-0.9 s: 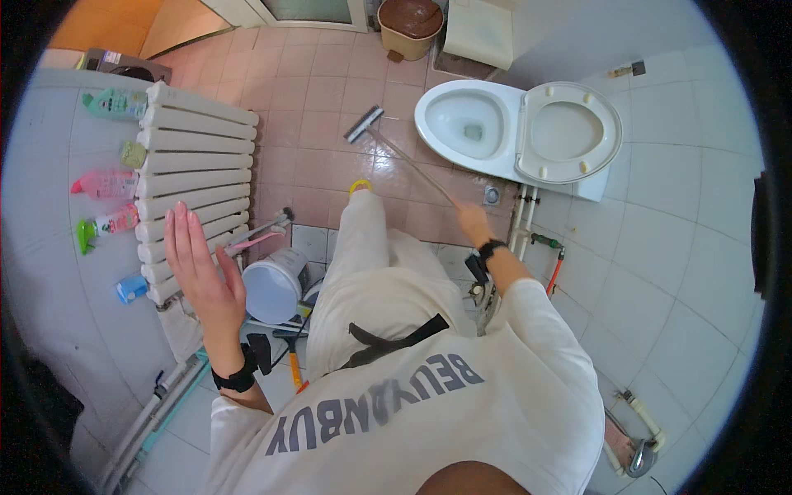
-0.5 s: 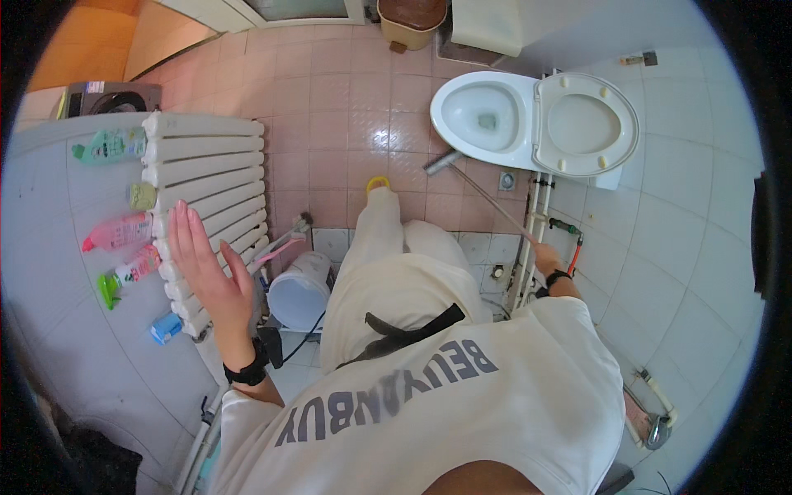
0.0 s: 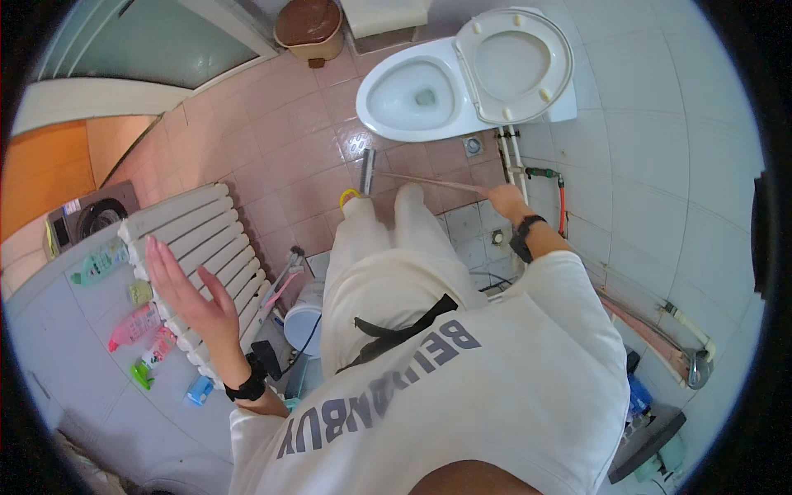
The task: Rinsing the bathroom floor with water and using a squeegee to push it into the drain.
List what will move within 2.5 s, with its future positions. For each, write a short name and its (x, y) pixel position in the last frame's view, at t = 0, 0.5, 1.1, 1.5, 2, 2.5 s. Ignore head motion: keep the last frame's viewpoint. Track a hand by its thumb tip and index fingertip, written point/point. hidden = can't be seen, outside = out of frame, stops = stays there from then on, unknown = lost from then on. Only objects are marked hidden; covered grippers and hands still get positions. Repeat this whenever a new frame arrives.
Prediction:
long-handled floor squeegee: (369, 172) (444, 153) (486, 172) (488, 236) (478, 237) (494, 188)
left hand: (195, 268)/(162, 237) (257, 212)/(231, 158) (330, 38)/outside (378, 3)/outside (374, 10)/outside (369, 11)/outside
right hand: (496, 193)/(482, 184) (552, 181)/(544, 171) (501, 291)/(493, 291) (519, 266)/(515, 268) (527, 227)/(522, 239) (544, 144)/(538, 159)

